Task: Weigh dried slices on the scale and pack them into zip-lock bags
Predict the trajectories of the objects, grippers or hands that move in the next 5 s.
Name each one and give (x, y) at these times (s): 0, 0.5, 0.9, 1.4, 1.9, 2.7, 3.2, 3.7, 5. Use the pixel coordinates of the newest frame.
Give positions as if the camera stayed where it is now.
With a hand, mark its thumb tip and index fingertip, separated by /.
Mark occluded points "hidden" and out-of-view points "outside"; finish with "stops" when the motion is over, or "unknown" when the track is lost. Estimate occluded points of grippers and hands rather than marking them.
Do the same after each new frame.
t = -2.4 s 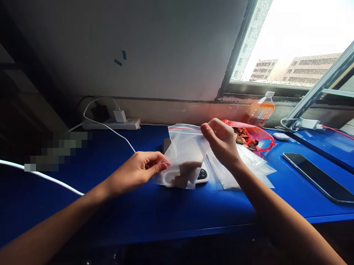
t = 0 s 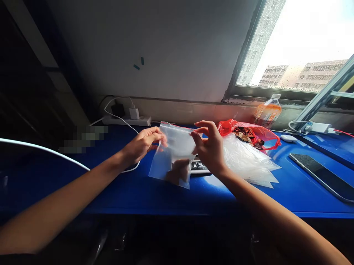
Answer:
clear zip-lock bag with dried slices: (174, 155) (173, 151) (165, 139) (167, 139) (164, 136) (162, 134) (170, 161) (169, 176) (166, 180)
left hand: (166, 135)/(164, 141) (167, 135)/(170, 133) (154, 126)/(155, 121) (155, 126)/(156, 121) (151, 125)/(152, 119) (146, 121)/(146, 116) (160, 131)/(160, 136) (166, 139)/(165, 143) (170, 138)/(170, 142)
right hand: (192, 133)/(197, 127) (197, 126)/(200, 124) (180, 143)/(180, 147) (188, 142)/(189, 146) (180, 149)/(179, 153) (181, 148)/(186, 151) (192, 138)/(199, 146) (187, 144)/(187, 136) (183, 147)/(183, 144)

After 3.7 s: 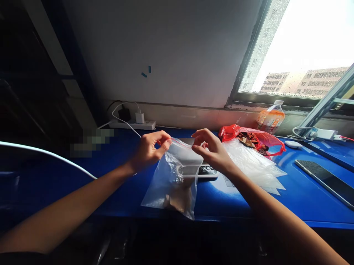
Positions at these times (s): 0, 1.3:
right hand: (192, 148)/(192, 140) (188, 150)/(189, 148)

